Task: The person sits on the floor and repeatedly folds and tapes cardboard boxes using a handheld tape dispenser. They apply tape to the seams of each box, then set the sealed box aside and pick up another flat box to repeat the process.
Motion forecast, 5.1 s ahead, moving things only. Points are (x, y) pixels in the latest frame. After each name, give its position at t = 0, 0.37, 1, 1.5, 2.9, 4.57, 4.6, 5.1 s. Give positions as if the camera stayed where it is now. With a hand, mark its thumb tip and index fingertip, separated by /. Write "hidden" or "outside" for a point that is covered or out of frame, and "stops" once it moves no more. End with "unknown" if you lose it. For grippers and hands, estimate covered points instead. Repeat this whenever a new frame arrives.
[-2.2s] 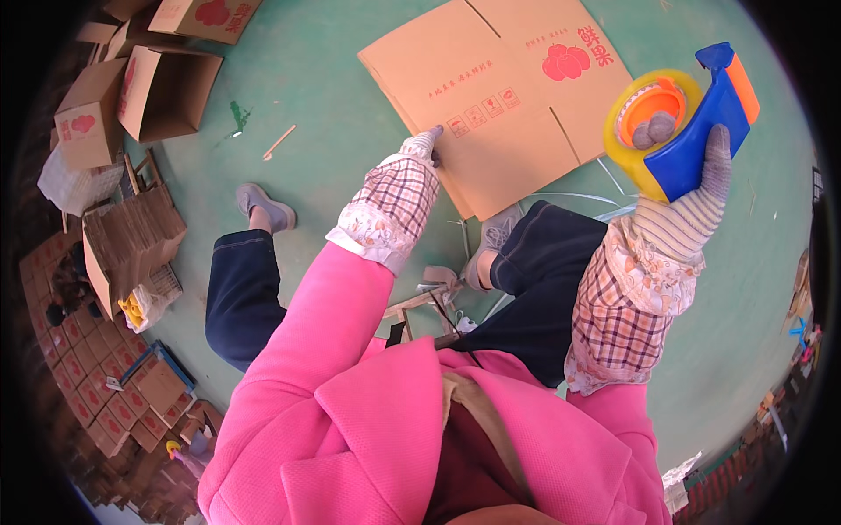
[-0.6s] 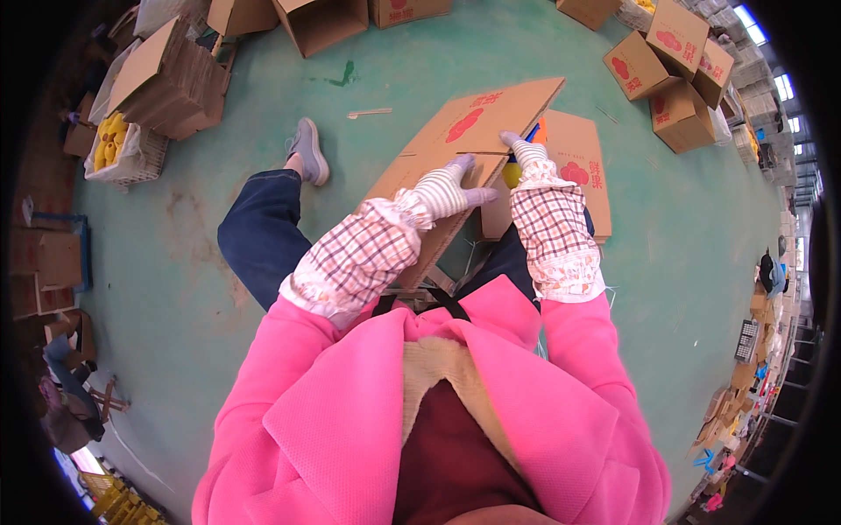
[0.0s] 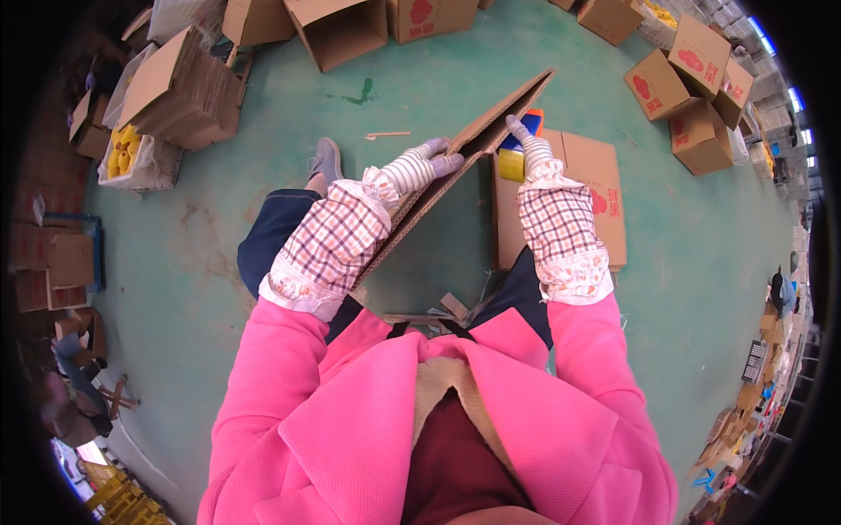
blue and orange tape dispenser: (519, 142) (524, 127) (506, 110) (512, 109) (515, 110) (443, 113) stops
cardboard box with red print: (453, 164) (410, 138) (387, 146) (392, 132) (397, 143) (402, 159) stops
left hand: (461, 159)/(444, 141) (336, 93)/(342, 59) (306, 106)/(303, 77) (422, 180)/(406, 174) (444, 153)/(427, 118) (403, 106)/(384, 93) (403, 107)/(383, 94) (407, 103)/(396, 88)
right hand: (507, 116)/(510, 132) (499, 141)/(519, 116) (486, 141)/(516, 132) (491, 140)/(523, 133) (484, 132)/(526, 129) (439, 97)/(436, 108) (439, 98)/(435, 108) (430, 103)/(428, 114)

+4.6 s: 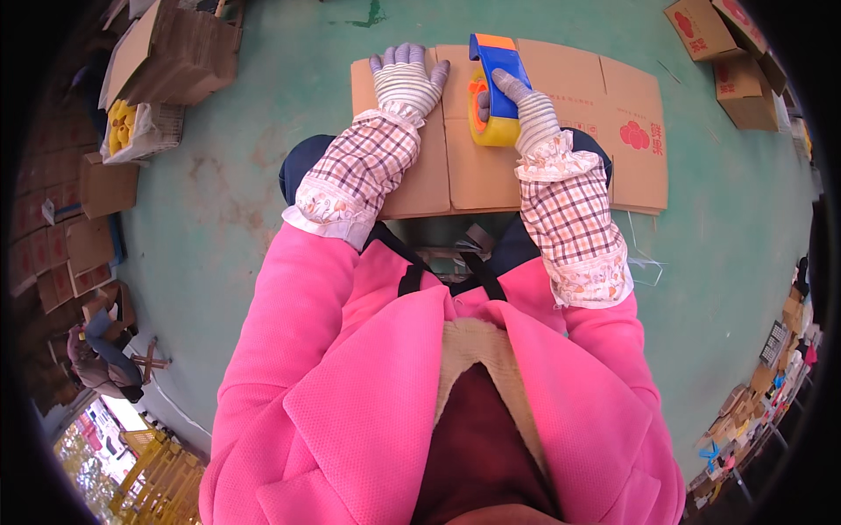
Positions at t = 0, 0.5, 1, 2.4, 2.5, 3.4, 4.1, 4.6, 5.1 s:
blue and orange tape dispenser: (497, 89) (493, 85) (492, 91) (459, 151) (458, 150) (462, 108) (451, 107) (447, 110) (448, 152)
left hand: (442, 66)/(417, 47) (447, 60)/(432, 40) (450, 58)/(436, 43) (452, 97)/(458, 108) (462, 91)/(455, 106) (449, 9)/(426, 14) (444, 64)/(425, 73) (454, 55)/(435, 65) (471, 41)/(457, 44)
right hand: (494, 73)/(486, 81) (482, 79)/(477, 86) (479, 91)/(475, 101) (442, 183)/(444, 160) (441, 180)/(445, 160) (448, 123)/(446, 120) (438, 118)/(436, 127) (435, 118)/(434, 131) (435, 158)/(434, 171)

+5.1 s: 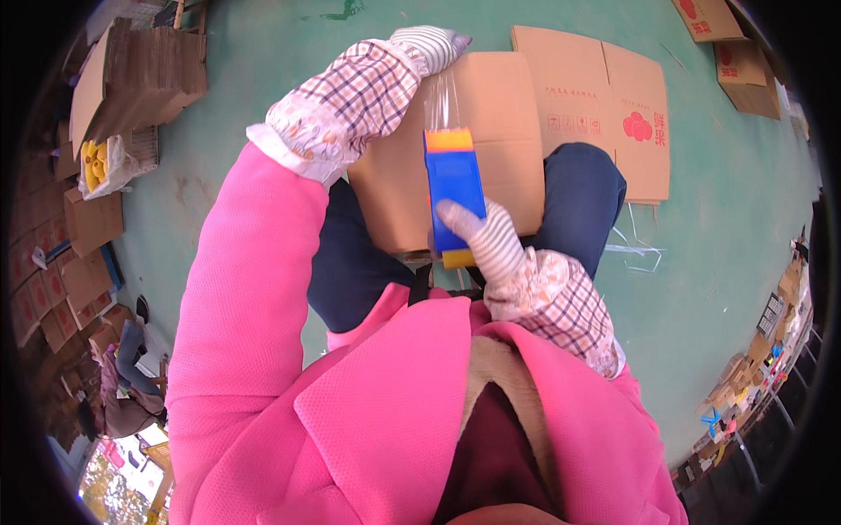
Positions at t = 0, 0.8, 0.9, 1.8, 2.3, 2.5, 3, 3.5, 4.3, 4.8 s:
blue and orange tape dispenser: (455, 192) (466, 243) (466, 241) (485, 249) (480, 232) (473, 205) (572, 158) (528, 95) (635, 125) (690, 163)
cardboard box with red print: (444, 151) (449, 183) (448, 175) (453, 141) (457, 168) (458, 148) (459, 139) (444, 94) (495, 92) hidden
left hand: (466, 39)/(448, 41) (437, 186)/(456, 145) (421, 213)/(441, 160) (444, 160)/(452, 99) (453, 161)/(454, 98) (472, 160)/(461, 100) (464, 155)/(470, 106) (461, 170)/(463, 167) (409, 113)/(418, 114) unknown
right hand: (442, 203)/(439, 209) (461, 258)/(458, 252) (460, 258)/(457, 251) (477, 248)/(474, 250) (471, 228)/(476, 233) (457, 200)/(469, 205) (567, 143)/(568, 162) (502, 111)/(523, 113) (624, 121)/(637, 130) (694, 159)/(681, 153)

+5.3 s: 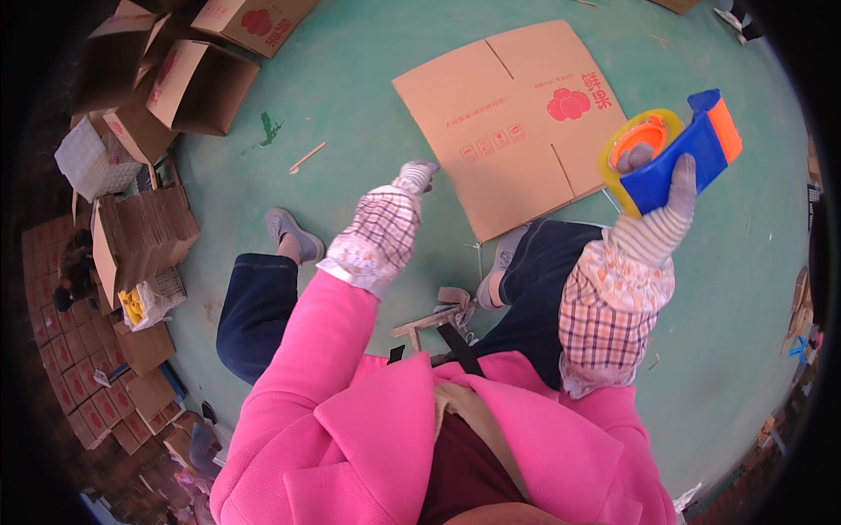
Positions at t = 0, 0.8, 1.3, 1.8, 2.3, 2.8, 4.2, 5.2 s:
blue and orange tape dispenser: (670, 155) (656, 162) (651, 169) (592, 167) (582, 137) (437, 91) (342, 147) (373, 110)
cardboard box with red print: (513, 127) (511, 116) (508, 118) (297, 305) (357, 341) (353, 283) (216, 321) (209, 278)
left hand: (438, 162)/(432, 162) (448, 149)/(437, 160) (469, 138)/(459, 141) (288, 270)/(295, 247) (355, 321)/(373, 308) (376, 273)/(349, 214) (203, 228)/(182, 208) (287, 207)/(288, 209)
right hand: (688, 159)/(663, 134) (682, 174)/(655, 140) (670, 180)/(650, 153) (615, 142)/(588, 146) (535, 112)/(541, 108) (374, 101)/(422, 87) (349, 208)/(382, 167) (356, 172)/(413, 115)

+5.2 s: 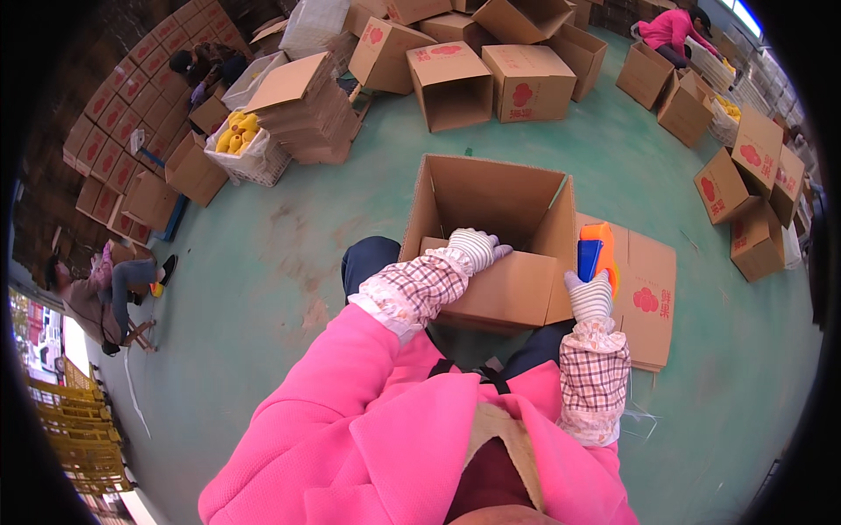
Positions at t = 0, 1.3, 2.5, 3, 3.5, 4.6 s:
blue and orange tape dispenser: (595, 257) (590, 255) (544, 252) (544, 252) (539, 253) (514, 268)
cardboard box with red print: (493, 243) (483, 258) (490, 273) (496, 275) (498, 282) (501, 283)
left hand: (503, 249)/(490, 247) (509, 277)/(509, 248) (472, 179)/(466, 164) (511, 230)/(506, 210) (515, 232)/(511, 215) (520, 225)/(516, 216)
right hand: (568, 275)/(602, 274) (561, 266)/(590, 263) (545, 237)/(539, 240) (546, 238)/(540, 242) (534, 242)/(528, 249) (507, 265)/(502, 270)

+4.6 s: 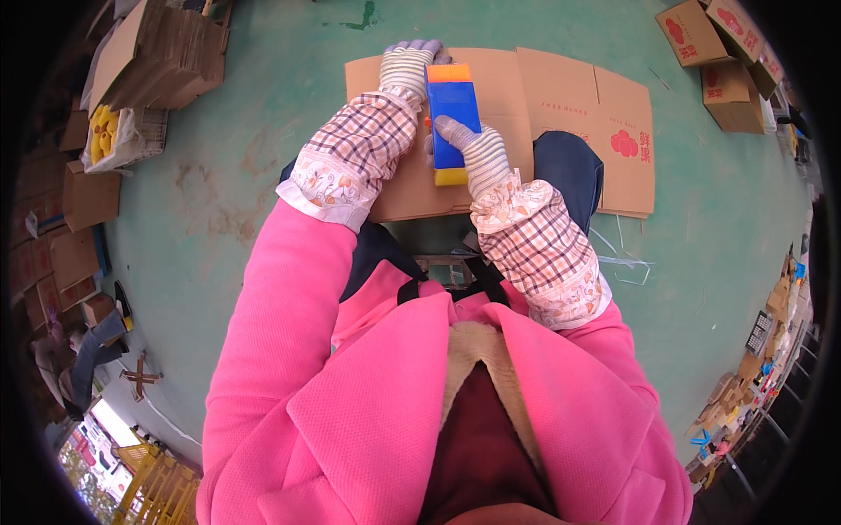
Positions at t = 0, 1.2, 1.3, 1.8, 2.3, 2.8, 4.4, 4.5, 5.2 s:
blue and orange tape dispenser: (452, 121) (452, 136) (452, 134) (450, 140) (451, 129) (445, 123) (455, 231) (454, 230) (470, 210)
cardboard box with red print: (440, 138) (437, 136) (437, 136) (437, 136) (437, 136) (433, 136) (436, 167) (435, 166) (448, 132)
left hand: (443, 61)/(434, 51) (445, 91)/(439, 104) (445, 94)/(436, 105) (422, 9)/(400, 18) (435, 32)/(418, 39) (425, 75)/(409, 76) (410, 201)/(430, 158) (412, 211)/(431, 159) (426, 146)/(447, 94)
right hand: (440, 120)/(435, 126) (439, 154)/(434, 143) (440, 150)/(435, 142) (440, 148)/(436, 155) (440, 137)/(435, 150) (438, 128)/(431, 144) (449, 235)/(445, 236) (449, 233)/(444, 235) (461, 207)/(459, 214)

